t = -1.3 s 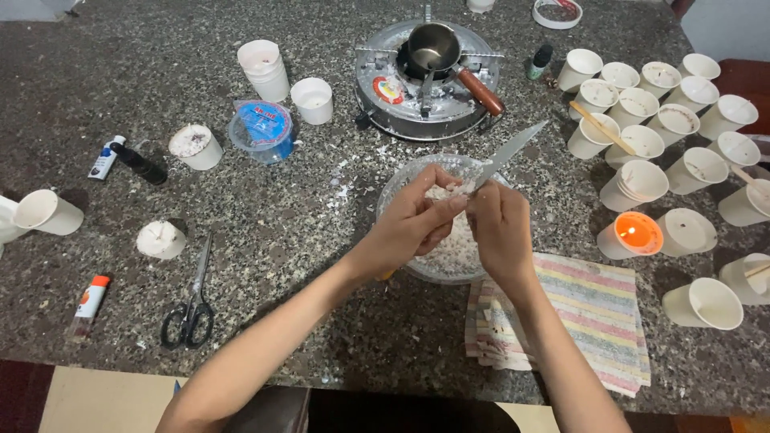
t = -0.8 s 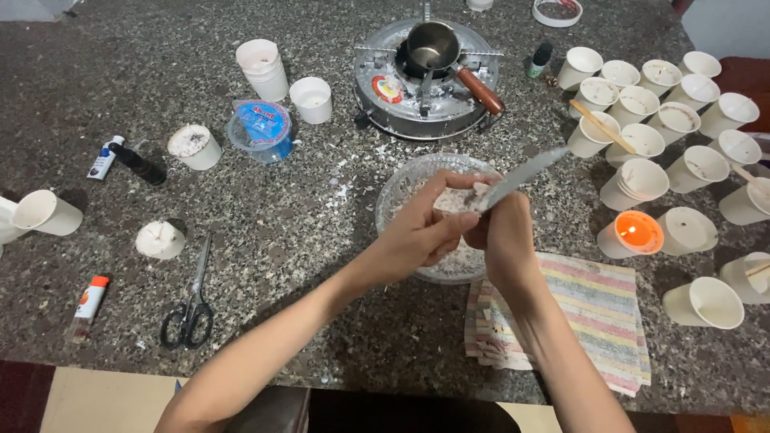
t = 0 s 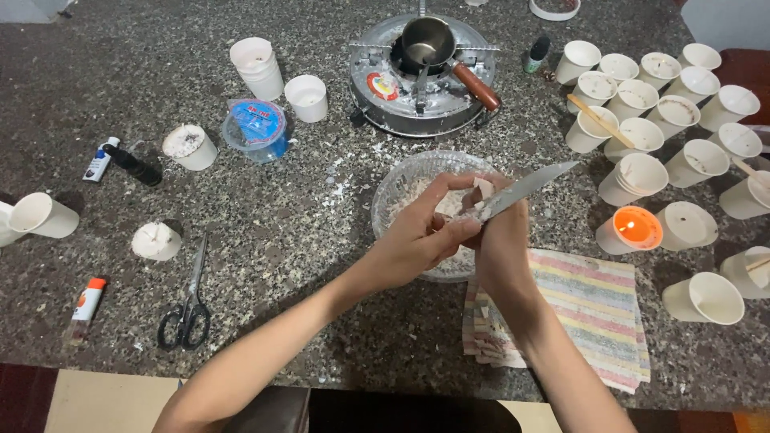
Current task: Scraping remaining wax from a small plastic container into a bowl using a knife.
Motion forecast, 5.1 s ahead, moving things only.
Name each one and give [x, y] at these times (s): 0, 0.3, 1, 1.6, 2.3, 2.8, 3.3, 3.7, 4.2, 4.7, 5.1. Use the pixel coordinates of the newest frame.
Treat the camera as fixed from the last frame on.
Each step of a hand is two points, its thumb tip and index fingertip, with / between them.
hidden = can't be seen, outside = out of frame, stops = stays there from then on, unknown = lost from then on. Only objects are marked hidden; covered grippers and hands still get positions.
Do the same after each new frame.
knife with yellow handle: [480, 214] [476, 202] [480, 214] [475, 201] [479, 218] [477, 205] [481, 213] [470, 199] [429, 200] stops
small white wax piece: [484, 189] [472, 195] [489, 189] [472, 194] [491, 188] [477, 195] [491, 188] [477, 197] [484, 171] [482, 168] [482, 165]
left hand: [470, 221]/[482, 185] [465, 211]/[469, 191] [476, 223]/[487, 185] [466, 209]/[465, 195] [477, 228]/[484, 184] [470, 214]/[475, 188] [473, 221]/[478, 192] [460, 204]/[462, 190] [448, 203]/[442, 179] [442, 207]/[460, 195] [432, 172]/[461, 186]
right hand: [492, 177]/[480, 194] [488, 185]/[462, 207] [499, 176]/[474, 197] [497, 190]/[467, 228] [492, 175]/[491, 206] [498, 191]/[467, 209] [515, 182]/[483, 193] [494, 186]/[478, 222] [496, 155]/[475, 183] [489, 157]/[481, 178] [503, 164]/[483, 170]

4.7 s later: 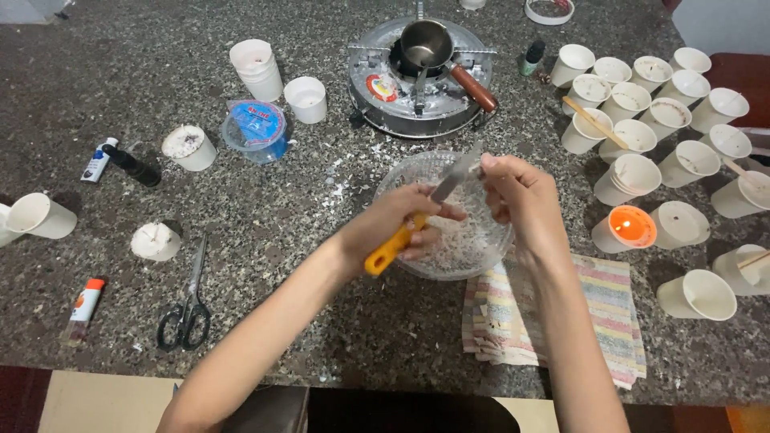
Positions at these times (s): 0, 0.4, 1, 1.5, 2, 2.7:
knife with yellow handle: [432, 202] [432, 198] [462, 178] [456, 197] [452, 185] [467, 205]
small white wax piece: [480, 168] [480, 166] [477, 167] [467, 176] [456, 180] [472, 183]
left hand: [441, 207]/[459, 195] [432, 173]/[459, 187] [446, 186]/[463, 163] [461, 208]/[466, 164] [451, 193]/[458, 175] [467, 213]/[472, 179]
right hand: [487, 158]/[479, 178] [501, 165]/[481, 171] [493, 165]/[472, 185] [478, 174]/[456, 199] [469, 179]/[449, 202] [485, 173]/[473, 205]

